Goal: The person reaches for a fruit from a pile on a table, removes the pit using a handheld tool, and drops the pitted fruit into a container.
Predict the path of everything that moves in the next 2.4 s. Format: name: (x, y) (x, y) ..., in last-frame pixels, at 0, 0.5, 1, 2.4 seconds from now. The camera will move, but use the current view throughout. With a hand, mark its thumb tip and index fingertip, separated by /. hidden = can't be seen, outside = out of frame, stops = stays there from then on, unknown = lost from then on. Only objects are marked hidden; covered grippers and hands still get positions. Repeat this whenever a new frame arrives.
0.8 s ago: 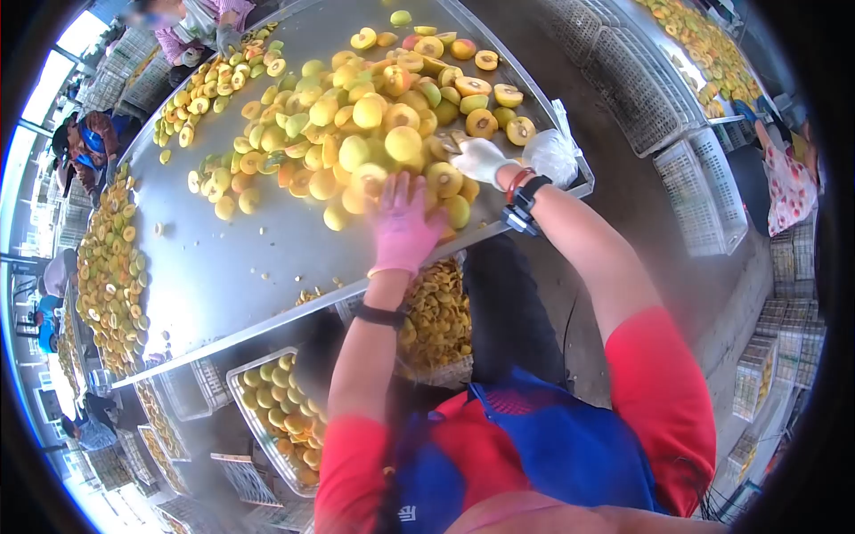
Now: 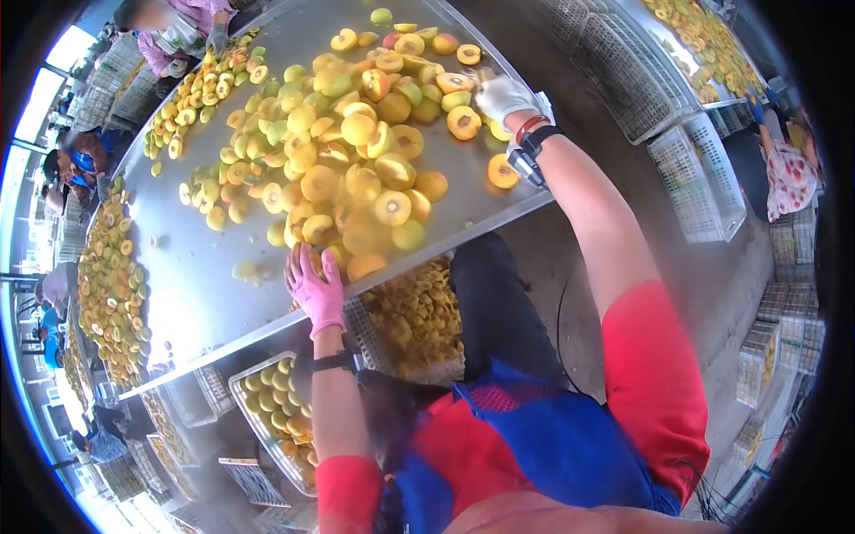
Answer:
metal pitting tool: (478, 80) (444, 119) (430, 115) (426, 298)
large yellow peach half: (318, 230) (319, 233) (306, 237) (374, 326)
orange peach half with pit: (464, 123) (448, 164) (463, 194) (463, 194)
orange peach half with pit: (502, 171) (504, 189) stops
yellow peach half with pit: (500, 128) (485, 161) stops
left hand: (327, 255)/(305, 245) (328, 255)/(307, 247) (320, 256)/(298, 251) (382, 341)/(353, 309)
right hand: (480, 93)/(487, 94) (450, 128)/(455, 120) (430, 131)/(433, 121) (419, 309)/(412, 286)

